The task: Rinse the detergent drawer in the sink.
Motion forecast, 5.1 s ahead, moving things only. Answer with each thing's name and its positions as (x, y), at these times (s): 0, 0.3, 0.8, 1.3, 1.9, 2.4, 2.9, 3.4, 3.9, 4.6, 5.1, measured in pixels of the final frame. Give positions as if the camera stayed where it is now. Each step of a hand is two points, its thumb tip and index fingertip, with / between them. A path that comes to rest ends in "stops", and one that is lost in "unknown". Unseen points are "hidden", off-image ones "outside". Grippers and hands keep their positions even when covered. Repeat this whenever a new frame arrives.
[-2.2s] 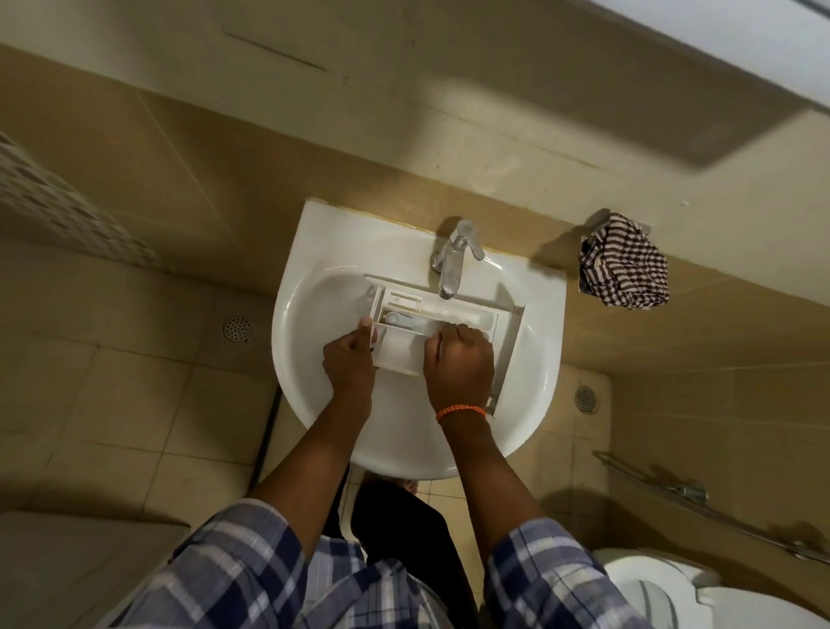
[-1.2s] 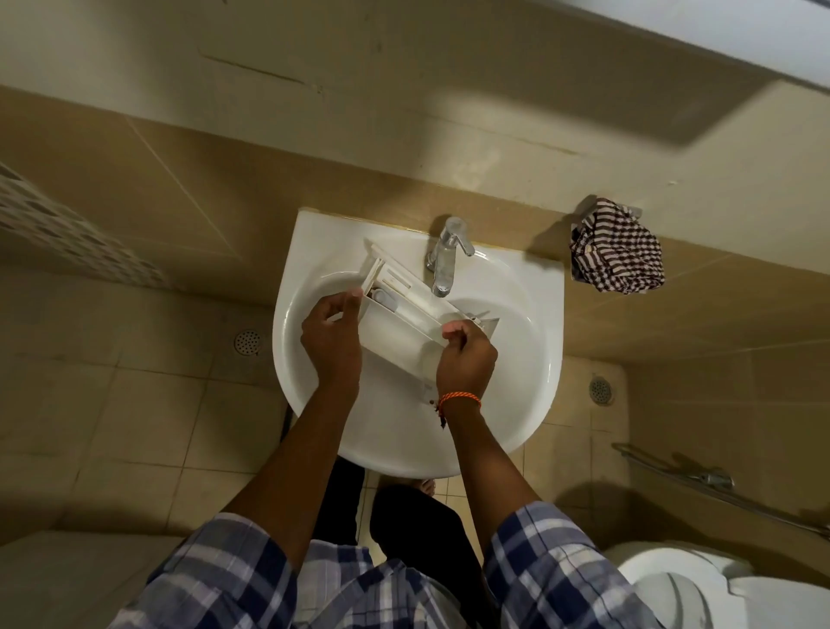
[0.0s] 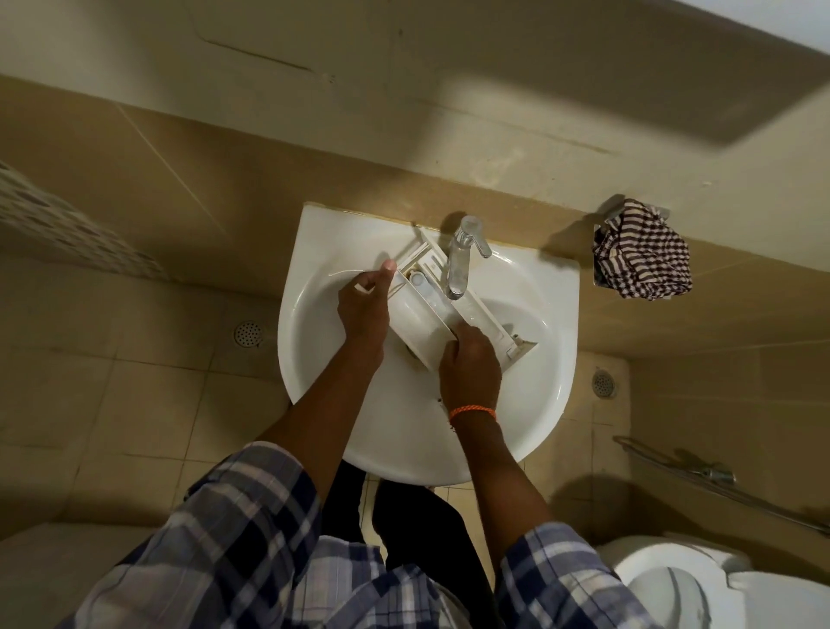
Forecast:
white plastic detergent drawer: (441, 314) (442, 315) (438, 323) (440, 353) (422, 337) (412, 335) (417, 351) (454, 361) (448, 345) (450, 345) (442, 345)
left hand: (389, 263)/(396, 295) (388, 264)/(397, 294) (383, 276)/(389, 287) (365, 334)/(378, 339) (362, 293)/(362, 298) (363, 300)/(357, 294) (338, 327)/(343, 331) (379, 339)/(382, 352) (403, 323)/(393, 331) (401, 347)/(382, 322) (357, 345)/(346, 335)
right hand: (457, 345)/(451, 323) (432, 346)/(437, 300) (447, 351)/(439, 316) (492, 364)/(482, 340) (480, 368)/(463, 338) (433, 334)/(422, 308) (472, 336)/(500, 333) (506, 351)/(557, 320) (480, 386)/(527, 300) (536, 324)/(498, 331) (502, 361)/(499, 343)

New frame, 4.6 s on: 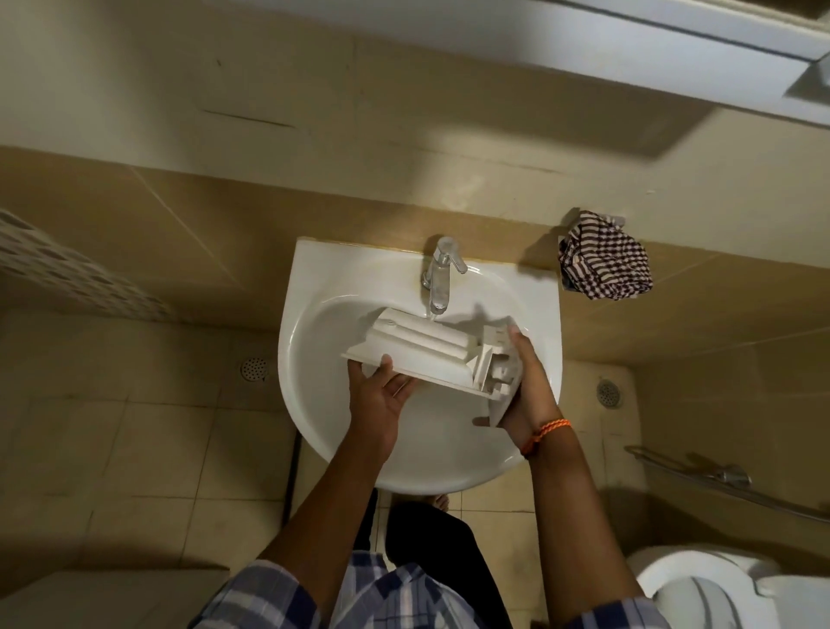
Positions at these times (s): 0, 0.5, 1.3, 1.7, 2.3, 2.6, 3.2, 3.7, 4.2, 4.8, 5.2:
white plastic detergent drawer: (437, 355) (431, 357) (451, 348) (454, 352) (454, 351) (456, 349) (453, 353) (450, 352) (447, 354) (438, 353) (438, 352)
left hand: (392, 361)/(374, 340) (352, 363)/(342, 355) (401, 302)/(383, 309) (395, 304)/(383, 309) (402, 302)/(394, 305) (403, 302)/(393, 306) (399, 311)/(388, 313) (395, 305)/(381, 307) (393, 313)/(381, 312) (380, 319)/(366, 315) (381, 321)/(370, 315)
right hand: (513, 329)/(481, 340) (488, 368)/(485, 351) (496, 376)/(526, 346) (402, 362)/(420, 321) (406, 354)/(433, 322) (442, 388)/(466, 347) (427, 369)/(465, 340) (438, 344)/(478, 332) (422, 340)/(474, 331) (412, 322)/(432, 314) (411, 327)/(432, 317)

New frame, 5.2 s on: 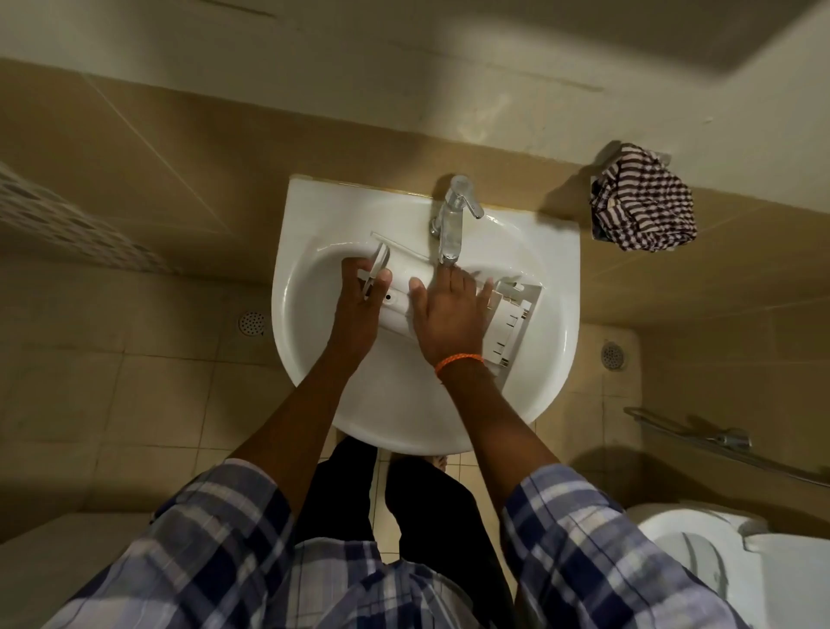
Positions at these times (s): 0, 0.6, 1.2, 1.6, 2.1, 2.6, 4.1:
white plastic detergent drawer: (447, 309) (448, 330) (413, 317) (386, 304) (428, 326) (416, 337) (414, 339)
left hand: (386, 273)/(373, 266) (401, 273)/(395, 281) (306, 278)/(319, 272) (342, 314)/(361, 320) (400, 297)/(420, 311) (373, 323)/(373, 334) (398, 281)/(395, 288)
right hand: (419, 280)/(442, 270) (428, 308)/(443, 271) (407, 304)/(414, 259) (404, 318)/(429, 249) (435, 357)/(464, 315) (477, 303)/(475, 289) (425, 278)/(445, 294)

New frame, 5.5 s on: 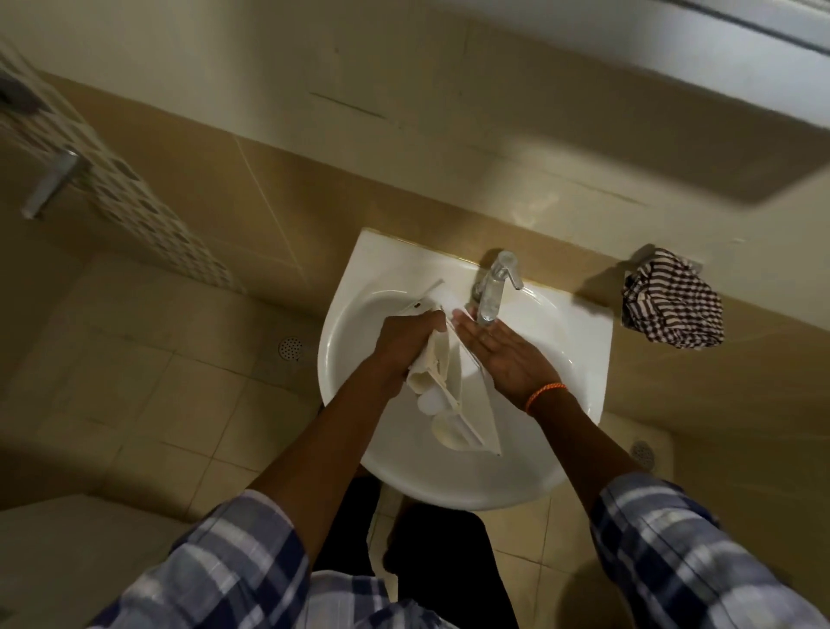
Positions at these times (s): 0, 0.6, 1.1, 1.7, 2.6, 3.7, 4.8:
white plastic detergent drawer: (454, 376) (462, 392) (453, 386) (455, 396) (465, 388) (439, 411) (434, 384)
left hand: (450, 318)/(446, 322) (457, 337)/(453, 336) (436, 332)/(434, 330) (442, 339)/(440, 340) (444, 341)/(437, 340) (477, 376)/(473, 361) (444, 418)/(436, 372)
right hand: (499, 350)/(460, 316) (492, 367)/(466, 325) (493, 362)/(461, 328) (490, 367)/(466, 326) (498, 359)/(469, 323) (482, 349)/(488, 362) (478, 326)/(475, 331)

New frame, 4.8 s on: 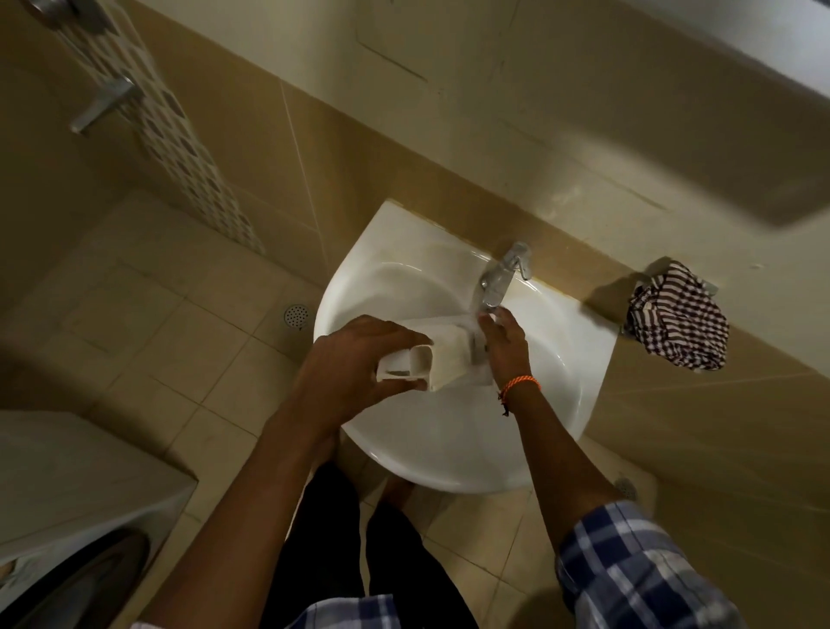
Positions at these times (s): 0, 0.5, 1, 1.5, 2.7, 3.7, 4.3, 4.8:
white plastic detergent drawer: (424, 355) (419, 337) (420, 329) (428, 327) (426, 313) (417, 328) (395, 327) (392, 337)
left hand: (426, 380)/(427, 337) (424, 357)/(322, 321) (467, 342)/(366, 308) (473, 347)/(393, 309) (473, 336)/(398, 296) (459, 355)/(388, 318) (431, 322)/(361, 309) (394, 300)/(377, 309)
right hand: (480, 311)/(476, 316) (501, 328)/(493, 326) (484, 359)/(484, 337) (455, 316)/(443, 294) (478, 339)/(472, 324) (473, 342)/(459, 319) (480, 346)/(490, 317) (433, 375)/(487, 324)

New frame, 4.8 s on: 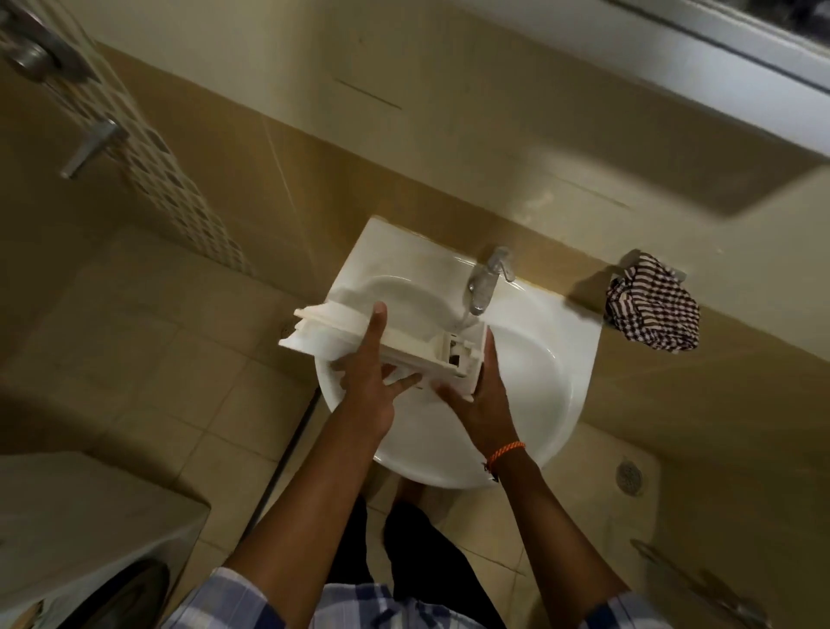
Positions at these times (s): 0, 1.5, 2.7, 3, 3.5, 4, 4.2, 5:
white plastic detergent drawer: (389, 348) (424, 321) (418, 337) (418, 329) (441, 327) (431, 324) (421, 322) (451, 316)
left hand: (388, 313)/(373, 323) (447, 341)/(399, 286) (393, 311)/(368, 298) (366, 295)/(369, 294) (374, 282)/(381, 300) (366, 281)/(399, 293) (363, 274)/(388, 292) (411, 253)/(423, 270)
right hand: (431, 380)/(477, 327) (473, 321)/(460, 318) (483, 344)/(490, 343) (501, 349)/(515, 344) (518, 366)/(547, 348) (521, 345)/(534, 338) (518, 297)/(521, 288) (497, 286)/(513, 326)

